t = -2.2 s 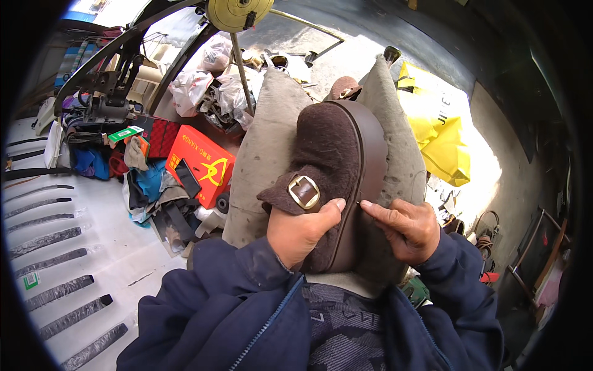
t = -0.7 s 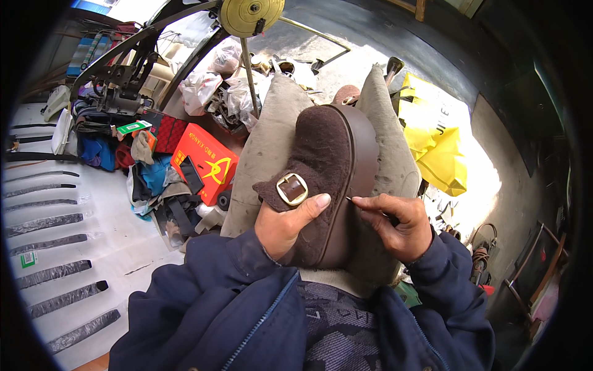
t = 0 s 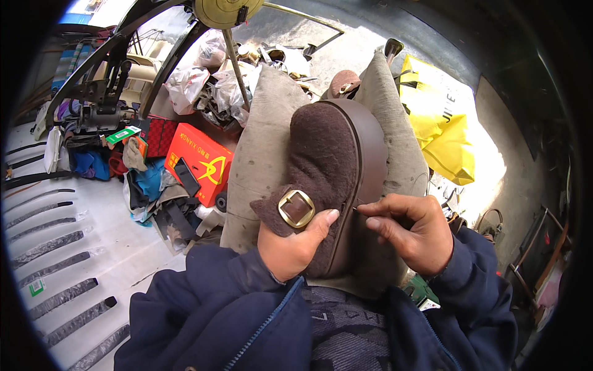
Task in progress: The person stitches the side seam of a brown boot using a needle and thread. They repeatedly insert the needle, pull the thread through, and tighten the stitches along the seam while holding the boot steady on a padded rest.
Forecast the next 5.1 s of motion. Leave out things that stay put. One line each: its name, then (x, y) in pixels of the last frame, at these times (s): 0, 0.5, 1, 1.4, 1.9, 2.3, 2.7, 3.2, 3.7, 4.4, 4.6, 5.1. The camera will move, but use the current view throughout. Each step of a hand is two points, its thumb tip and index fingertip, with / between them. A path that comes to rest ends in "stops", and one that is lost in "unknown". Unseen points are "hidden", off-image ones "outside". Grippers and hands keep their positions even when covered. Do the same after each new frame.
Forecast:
brown boot with buckle: (329, 184) (332, 182) (328, 192) (327, 193) (323, 190) (323, 185) (324, 189) (321, 202) (323, 192) (321, 191) stops
stitching awl needle: (358, 209) (359, 210) (365, 212) (361, 210) (360, 210) (362, 207) (366, 208) (407, 240) (425, 250) (362, 215) (354, 206) (345, 193)
thin dark thread: hidden hidden hidden hidden hidden hidden hidden (376, 214) (383, 228) stops
left hand: (335, 214)/(331, 205) (339, 215)/(333, 209) (273, 239)/(295, 215) (263, 241)/(264, 240) (296, 208)/(310, 187) (312, 209)/(325, 193) (314, 228)/(327, 221) (284, 269)/(318, 221) (325, 261)/(325, 204) (325, 257)/(332, 215) (326, 257)/(334, 215) (324, 261)/(339, 207)
right hand: (373, 225)/(362, 214) (370, 220)/(364, 213) (369, 221)/(374, 213) (366, 219)/(370, 210) (364, 221)/(371, 210) (355, 215)/(370, 205) (347, 218)/(380, 203) (395, 252)/(406, 220) (433, 247)/(413, 261) (364, 257)/(371, 215) (358, 246)/(362, 203) (333, 239)/(347, 195)

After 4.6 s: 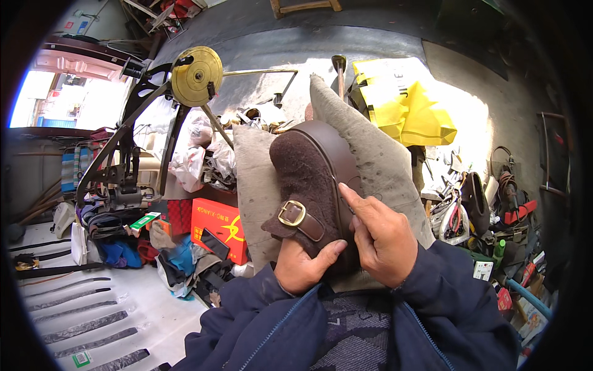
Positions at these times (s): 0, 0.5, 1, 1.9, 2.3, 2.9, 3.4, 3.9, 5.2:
brown boot with buckle: (315, 195) (314, 193) (314, 197) (316, 197) (317, 197) (318, 197) (313, 200) (316, 199) (319, 174)
stitching awl needle: (342, 191) (334, 187) (339, 215) (342, 226) (374, 225) (424, 167) (421, 208) (393, 181) (358, 226)
thin dark thread: (374, 196) (374, 196) (374, 196) (374, 196) (374, 196) (366, 196) (376, 212) (357, 188) (350, 225)
left hand: (343, 247)/(335, 210) (344, 253)/(335, 201) (345, 272)/(337, 210) (341, 260)/(334, 217) (343, 261)/(331, 211) (346, 260)/(335, 219) (347, 262)/(335, 230) (335, 261)/(324, 232) (343, 214)/(356, 205)
right hand: (364, 224)/(345, 184) (343, 230)/(336, 188) (349, 244)/(341, 204) (353, 257)/(346, 215) (367, 250)/(366, 209) (438, 171)/(408, 181) (420, 207)/(410, 236) (359, 208)/(384, 190) (366, 232)/(362, 218)

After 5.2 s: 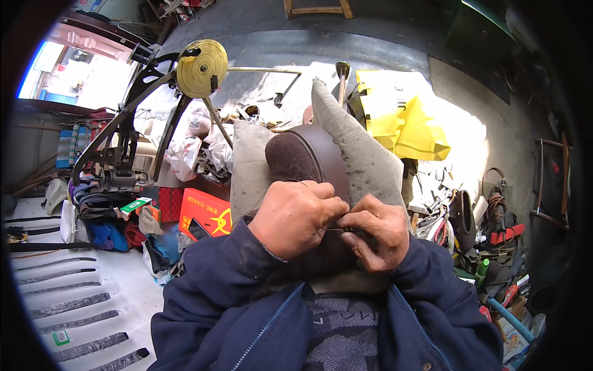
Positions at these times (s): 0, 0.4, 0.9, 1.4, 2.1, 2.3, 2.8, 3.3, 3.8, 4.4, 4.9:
brown boot with buckle: (309, 176) (316, 194) (315, 194) (304, 201) stops
stitching awl needle: (341, 230) (343, 212) (453, 192) (402, 211) (378, 187) (351, 201) (354, 216) (359, 207) (395, 216) (338, 217) (335, 217)
thin dark thread: (334, 228) (321, 210) (342, 200) (359, 202) (337, 202) (330, 206) (344, 207) (342, 205) (337, 204) (337, 204) hidden
left hand: (328, 217)/(341, 209) (309, 190)/(309, 185) (313, 193)/(314, 186) (239, 246)/(249, 244) (179, 258)/(189, 264) (170, 266)/(179, 275) (221, 275)/(229, 288) (188, 268)/(199, 273) (272, 260)/(273, 228) (313, 218)/(309, 201) (315, 217)/(312, 204)
right hand: (349, 236)/(345, 222) (356, 222)/(361, 220) (475, 158)/(451, 144) (384, 212)/(376, 220) (353, 190)/(350, 197) (329, 218)/(349, 212) (332, 220)/(350, 224) (342, 212)/(352, 218) (403, 223)/(395, 199) (361, 240)/(343, 212) (366, 240)/(342, 217)

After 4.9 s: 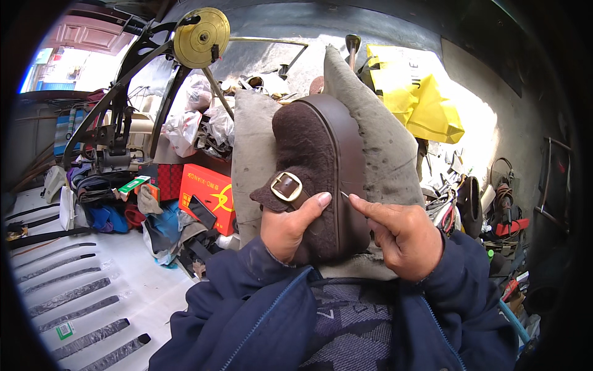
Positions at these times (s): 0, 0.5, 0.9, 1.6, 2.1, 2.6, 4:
brown boot with buckle: (317, 178) (317, 178) (318, 175) (319, 173) (321, 167) (320, 158) (316, 168)
stitching awl needle: (348, 197) (345, 191) (347, 191) (349, 188) (348, 189) (355, 186) (346, 183)
left hand: (326, 196)/(323, 182) (328, 198)/(325, 187) (333, 195)/(325, 189) (329, 191)/(325, 182) (331, 194)/(325, 186) (341, 185)/(325, 189) (240, 222)/(254, 218)
right hand: (380, 223)/(356, 197) (376, 202)/(351, 191) (375, 211)/(351, 190) (372, 195)/(356, 188) (369, 196)/(355, 188) (372, 195)/(359, 185) (349, 187)/(352, 179)

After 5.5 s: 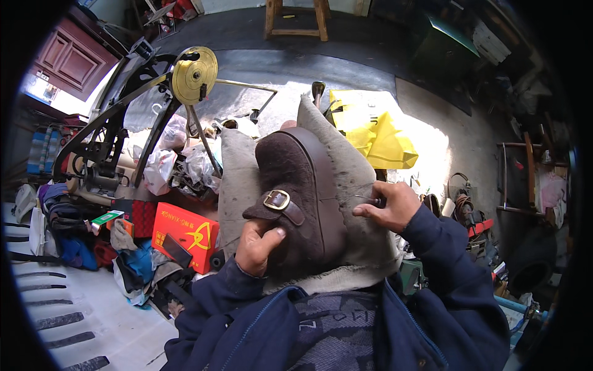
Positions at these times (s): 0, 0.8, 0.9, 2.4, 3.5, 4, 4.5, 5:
stitching awl needle: (372, 199) (346, 216) (345, 216) (302, 198) (311, 186) (313, 189) (310, 196) (309, 186)
thin dark thread: hidden hidden hidden hidden (323, 175) (334, 194) (339, 189) (344, 184)
left hand: (283, 231)/(294, 212) (302, 212)/(300, 201) (302, 213)/(301, 201) (299, 218)/(302, 208) (297, 219)/(297, 203) stops
right hand: (354, 212)/(375, 203) (359, 218)/(345, 208) (356, 221)/(343, 207) (332, 211)/(315, 194) (333, 205)/(319, 187) (337, 211)/(323, 191) (334, 218)/(318, 199) (333, 204)/(320, 186)

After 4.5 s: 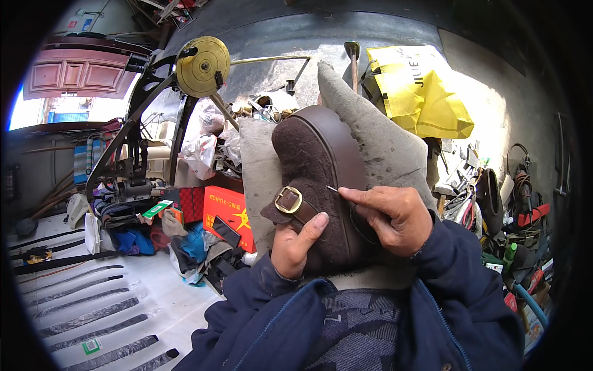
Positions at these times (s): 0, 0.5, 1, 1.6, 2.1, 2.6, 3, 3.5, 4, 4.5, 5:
stitching awl needle: (336, 190) (334, 179) (335, 184) (338, 169) (340, 165) (335, 162) (338, 171) (340, 177) (333, 163) (331, 161) (338, 194)
thin dark thread: (371, 181) (377, 175) (383, 169) (357, 182) (357, 181) (357, 178) (360, 187) (363, 192) hidden hidden hidden
left hand: (321, 217)/(324, 197) (323, 218)/(322, 193) (331, 222)/(327, 194) (333, 222)/(332, 196) (334, 223)/(331, 195) (332, 223)/(330, 197) (332, 223)/(330, 196) (331, 222)/(329, 196) (327, 223)/(326, 194) stops
right hand: (365, 214)/(344, 194) (364, 198)/(345, 179) (368, 197)/(345, 179) (372, 187)/(351, 171) (373, 182)/(350, 165) (371, 179)/(346, 164) (374, 185)/(349, 173) (378, 194)/(353, 181) (372, 181)/(347, 167) (370, 177)/(344, 164) (376, 205)/(349, 193)

